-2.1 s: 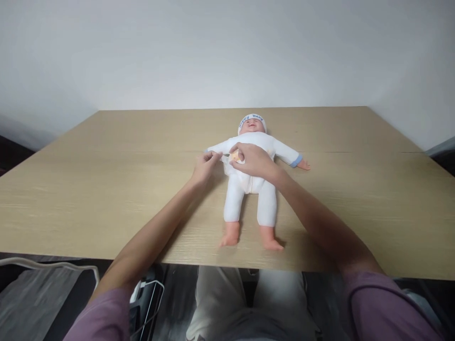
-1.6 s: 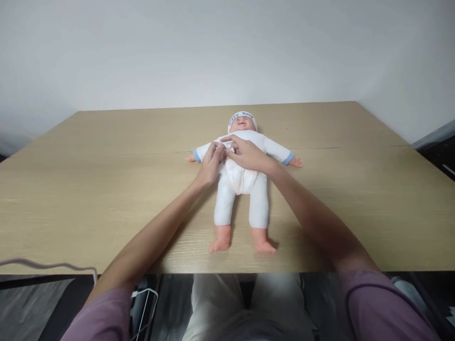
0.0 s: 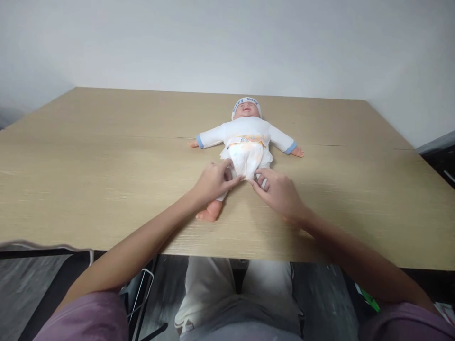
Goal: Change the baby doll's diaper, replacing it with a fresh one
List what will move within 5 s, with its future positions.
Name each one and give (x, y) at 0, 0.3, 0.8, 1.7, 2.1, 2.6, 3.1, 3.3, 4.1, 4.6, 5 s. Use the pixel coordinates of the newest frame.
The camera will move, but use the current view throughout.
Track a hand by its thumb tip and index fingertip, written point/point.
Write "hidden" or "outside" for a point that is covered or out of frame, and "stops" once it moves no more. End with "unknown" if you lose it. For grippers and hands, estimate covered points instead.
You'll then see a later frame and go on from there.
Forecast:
left hand: (245, 178)/(230, 177) (240, 178)/(230, 181) (237, 176)/(234, 175) (237, 172)/(227, 162) (238, 170)/(235, 170) (233, 163)/(230, 166) (232, 164)/(229, 167) (231, 161)/(228, 166) (226, 157)/(228, 166) (227, 157)/(223, 169) (226, 157)/(220, 171)
right hand: (252, 183)/(254, 181) (251, 188)/(251, 181) (246, 188)/(248, 180) (256, 168)/(262, 172) (250, 175)/(258, 180) (252, 169)/(262, 177) (252, 169)/(262, 177) (253, 169)/(262, 177) (263, 159)/(262, 170) (264, 159)/(266, 169) (263, 162)/(267, 172)

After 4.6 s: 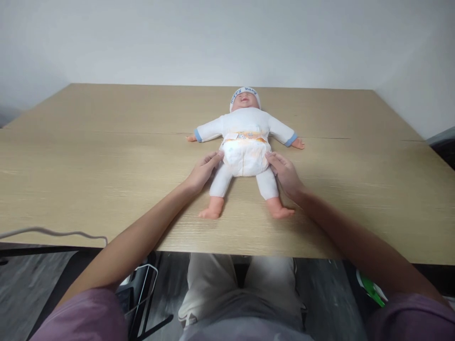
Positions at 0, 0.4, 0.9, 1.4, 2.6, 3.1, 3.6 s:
baby doll in white outfit: (245, 133) (245, 133) (245, 133) (245, 133) (245, 145) (270, 227) outside
white diaper with orange trim: (245, 155) (245, 155) (244, 155) (246, 163) (246, 163) (302, 291) outside
left hand: (226, 151)/(223, 164) (226, 151)/(220, 166) (224, 155)/(226, 163) (216, 141)/(209, 126) (220, 145)/(212, 138) (228, 245)/(214, 229) outside
right hand: (265, 153)/(268, 164) (265, 156)/(268, 167) (265, 161)/(267, 164) (278, 142)/(283, 129) (273, 144)/(277, 139) (288, 201)/(286, 192) (273, 286)/(261, 276)

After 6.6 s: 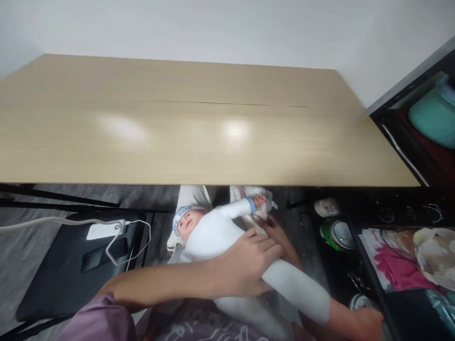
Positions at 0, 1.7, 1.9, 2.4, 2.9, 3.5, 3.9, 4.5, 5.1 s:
baby doll in white outfit: (231, 254) (211, 253) (230, 225) (227, 165) (228, 138) (223, 112) (222, 103) (222, 102) (221, 95)
white diaper with orange trim: (260, 210) hidden hidden (248, 230) stops
right hand: (260, 217)/(259, 219) (224, 209)/(211, 201) (251, 174)/(251, 171) (256, 151)/(263, 151) (254, 130)/(262, 131) (248, 109)/(257, 104) (250, 107)/(259, 100) (253, 106)/(259, 99) (256, 102)/(261, 93)

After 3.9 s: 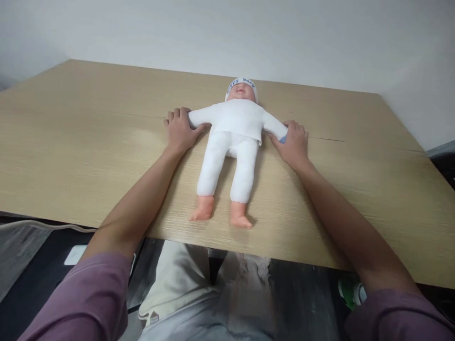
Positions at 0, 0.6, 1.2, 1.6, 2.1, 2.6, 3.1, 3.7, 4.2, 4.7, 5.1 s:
baby doll in white outfit: (237, 128) (237, 127) (238, 118) (238, 117) (239, 116) (238, 116) (241, 117) stops
left hand: (209, 125)/(194, 113) (209, 124)/(195, 114) (210, 118)/(197, 107) (211, 117)/(199, 107) (209, 116)/(200, 107) (199, 121)/(194, 107) (195, 121)/(194, 108) (198, 123)/(194, 110) stops
right hand: (271, 135)/(282, 127) (274, 134)/(282, 126) (279, 129)/(285, 119) (281, 130)/(287, 117) (282, 131)/(288, 116) (281, 133)/(288, 116) (283, 135)/(291, 120) (283, 135)/(291, 124) (284, 135)/(290, 126) (283, 135)/(290, 125) (289, 128)/(294, 122)

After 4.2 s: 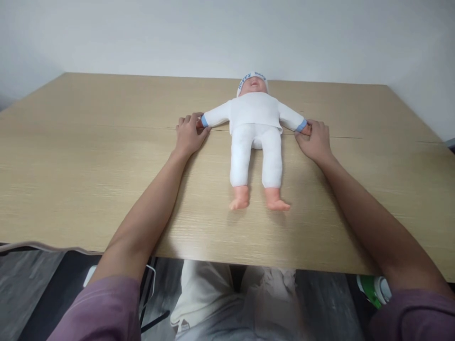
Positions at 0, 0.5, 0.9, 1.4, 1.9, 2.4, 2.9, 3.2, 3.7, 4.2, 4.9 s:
white diaper with orange trim: (274, 301) (274, 301) (274, 301) (274, 301) (274, 301) (274, 277) (273, 276) (273, 282) outside (270, 317) (261, 282)
left hand: (209, 129)/(204, 117) (211, 129)/(204, 117) (211, 129)/(205, 116) (216, 143)/(214, 130) (262, 332)/(251, 309) (265, 268)/(256, 266) unknown
right hand: (298, 134)/(303, 124) (296, 134)/(303, 124) (304, 127)/(307, 121) (314, 134)/(310, 137) (313, 330)/(307, 311) (291, 277)/(291, 266) (280, 279)/(279, 263) (277, 284)/(276, 266) outside (299, 332)/(289, 301) (248, 253)/(237, 229)

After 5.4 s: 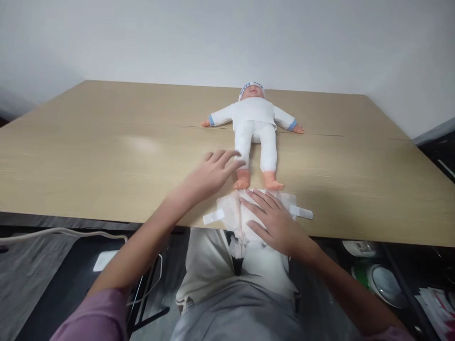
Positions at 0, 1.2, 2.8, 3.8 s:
baby doll in white outfit: (254, 119) (255, 120) (244, 110) (253, 115)
white diaper with orange trim: (256, 225) (258, 222) (249, 156) (251, 155)
left hand: (228, 176)/(247, 167) (260, 174)/(271, 174) (275, 108)/(280, 96) (245, 157)/(247, 144)
right hand: (249, 222)/(240, 201) (249, 222)/(240, 200) (253, 135)/(248, 136) (280, 153)/(271, 146)

